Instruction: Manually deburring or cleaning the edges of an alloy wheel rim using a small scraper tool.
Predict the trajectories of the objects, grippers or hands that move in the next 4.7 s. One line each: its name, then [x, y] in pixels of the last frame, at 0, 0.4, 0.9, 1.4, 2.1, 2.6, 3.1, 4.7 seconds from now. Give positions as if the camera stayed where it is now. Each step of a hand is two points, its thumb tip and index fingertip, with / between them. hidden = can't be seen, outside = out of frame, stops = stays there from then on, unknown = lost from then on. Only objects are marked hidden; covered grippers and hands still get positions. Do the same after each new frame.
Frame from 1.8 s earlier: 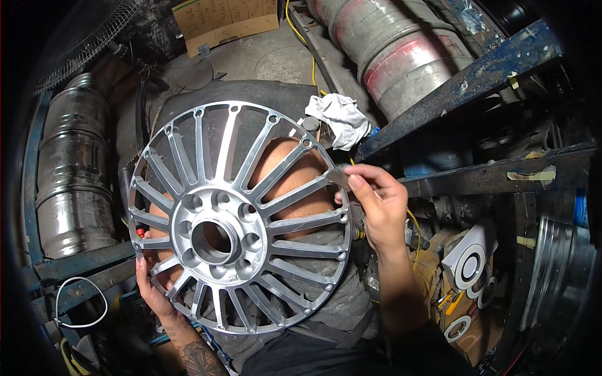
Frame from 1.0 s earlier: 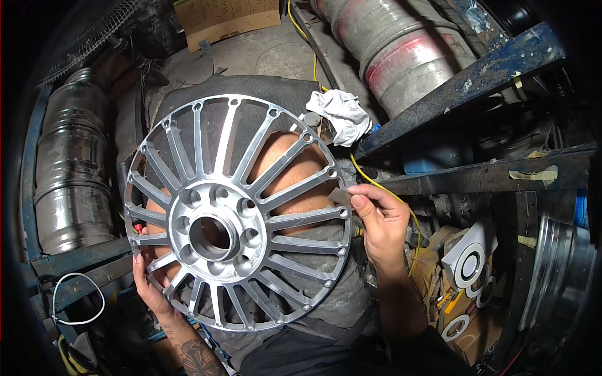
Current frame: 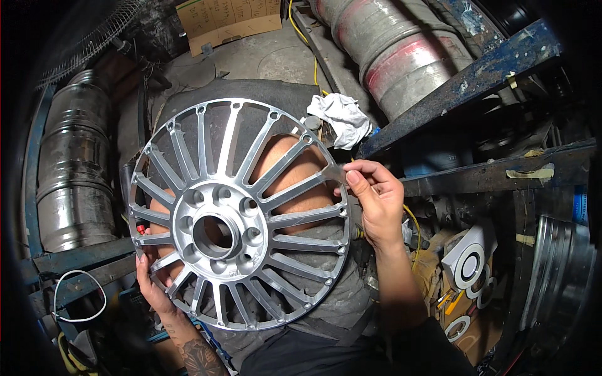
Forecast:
small flat metal scraper blade: [336, 174] [342, 211] [337, 259] [353, 162] [322, 155] [337, 190] [342, 230] [337, 261]
left hand: [140, 258]/[143, 234] [139, 257]/[143, 233] [133, 254]/[140, 231] [117, 248]/[128, 221] [139, 257]/[141, 236] stops
right hand: [352, 174]/[345, 167] [356, 211]/[354, 201] [352, 256]/[351, 250] [366, 173]/[358, 164] [340, 151]/[330, 148] [352, 188]/[347, 179] [354, 228]/[352, 219] [350, 257]/[350, 250]

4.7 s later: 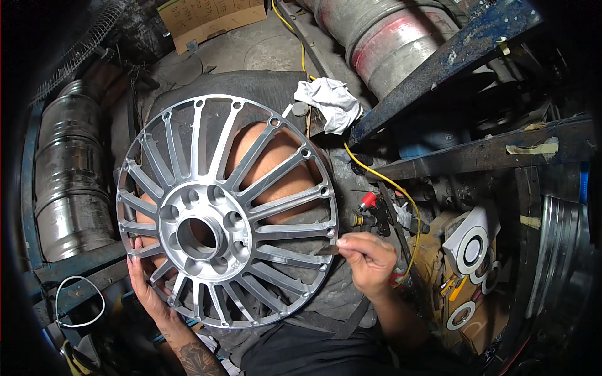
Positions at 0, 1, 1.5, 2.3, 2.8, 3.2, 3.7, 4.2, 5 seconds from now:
silver multi-spoke alloy wheel face: [213, 224] [213, 223] [217, 227] [214, 227] [217, 227] [216, 227] [214, 227] [209, 228] [200, 220]
small flat metal scraper blade: [328, 250] [313, 122] [301, 143] [329, 217] [317, 160] [321, 175] [328, 206] [327, 249] [347, 176]
left hand: [131, 259]/[134, 240] [138, 267]/[137, 248] [136, 269]/[140, 247] [135, 270]/[137, 247] [137, 269]/[139, 247] [136, 268]/[138, 247] [133, 269]/[138, 246] [132, 270]/[137, 248] [120, 257]/[117, 236]
right hand: [342, 245]/[341, 239] [324, 121]/[316, 115] [319, 137]/[310, 133] [343, 214]/[340, 206] [336, 160]/[328, 155] [339, 175]/[333, 165] [344, 207]/[340, 199] [339, 247]/[339, 240] [356, 175]/[347, 161]

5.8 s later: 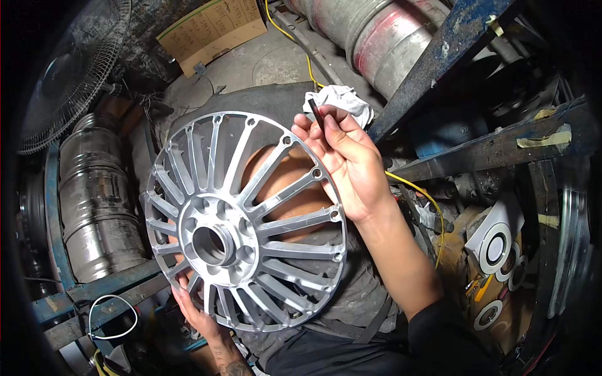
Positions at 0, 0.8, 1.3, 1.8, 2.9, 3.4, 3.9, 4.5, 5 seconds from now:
silver multi-spoke alloy wheel face: [227, 234] [225, 245] [221, 247] [223, 245] [221, 225] [226, 226] [230, 230] [235, 227] [238, 228]
small flat metal scraper blade: [316, 114] [318, 176] [330, 208] [336, 248] [327, 113] [305, 137] [318, 158] [309, 142] [334, 186]
left hand: [182, 292]/[174, 275] [176, 285]/[165, 259] [175, 283]/[166, 259] [173, 281]/[167, 258] [158, 256]/[158, 234] stops
right hand: [335, 122]/[324, 113] [336, 171]/[326, 166] [345, 204]/[339, 197] [351, 245]/[346, 237] [342, 120]/[331, 111] [325, 132]/[316, 130] [337, 153]/[329, 149] [325, 136]/[317, 134] [350, 181]/[343, 174]

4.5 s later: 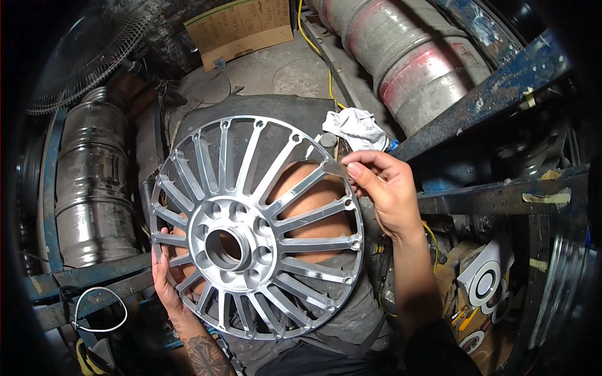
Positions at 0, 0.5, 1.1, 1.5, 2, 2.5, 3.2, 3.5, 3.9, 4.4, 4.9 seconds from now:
small flat metal scraper blade: [336, 169] [353, 214] [352, 269] [356, 284] [372, 163] [338, 151] [349, 194] [356, 223] [351, 255] [337, 296] [369, 197]
left hand: [160, 257]/[161, 233] [160, 256]/[162, 232] [157, 257]/[160, 234] [159, 256]/[161, 233] [171, 282]/[165, 261] [172, 277]/[164, 258] [171, 277]/[163, 257] [170, 276]/[162, 256] [169, 276]/[161, 256] [168, 276]/[159, 255] [170, 275]/[157, 231]
right hand: [353, 167]/[344, 162] [368, 212]/[363, 204] [362, 265]/[361, 260] [366, 278]/[367, 275] [385, 175]/[378, 160] [361, 150]/[351, 144] [365, 192]/[356, 185] [367, 223]/[365, 214] [361, 254]/[361, 246] [351, 291]/[352, 288] [379, 208]/[375, 195]

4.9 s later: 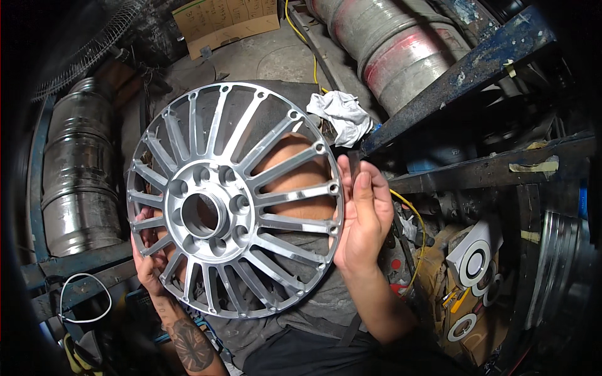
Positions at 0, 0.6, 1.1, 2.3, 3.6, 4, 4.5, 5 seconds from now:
silver multi-spoke alloy wheel face: [215, 208] [220, 211] [229, 212] [224, 210] [223, 206] [229, 210] [224, 211] [221, 209]
small flat metal scraper blade: [355, 165] [330, 130] [337, 167] [358, 207] [325, 130] [334, 160] [341, 211] [347, 227]
left hand: [154, 257]/[141, 212] [177, 283]/[154, 245] [175, 280]/[154, 241] [131, 255]/[137, 219] [145, 250]/[151, 228] [144, 251]/[150, 231] [141, 251]/[146, 232] [140, 251]/[144, 229]
right hand: [365, 176]/[360, 164] [348, 129]/[340, 124] [353, 165]/[346, 159] [367, 215]/[365, 203] [340, 128]/[332, 123] [347, 160]/[343, 153] [351, 210]/[347, 202] [354, 228]/[352, 220]

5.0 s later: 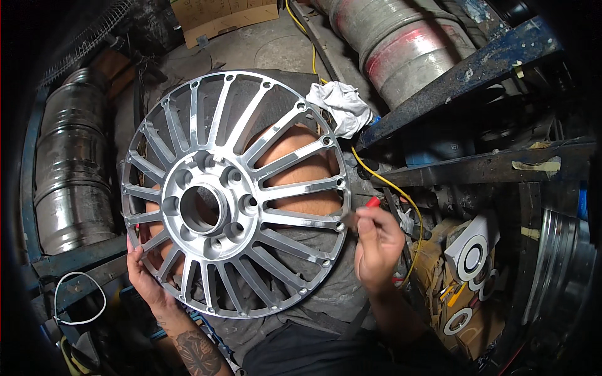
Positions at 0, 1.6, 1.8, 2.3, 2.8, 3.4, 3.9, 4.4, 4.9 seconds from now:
small flat metal scraper blade: [350, 220] [341, 204] [346, 203] [340, 188] [339, 227] [339, 188] [338, 205] [338, 191] [340, 205]
right hand: [358, 221]/[355, 212] [355, 205]/[353, 196] [357, 203]/[354, 194] [353, 189]/[350, 179] [349, 224]/[348, 215] [354, 190]/[352, 179] [353, 207]/[352, 197] [354, 196]/[352, 184] [354, 207]/[354, 198]

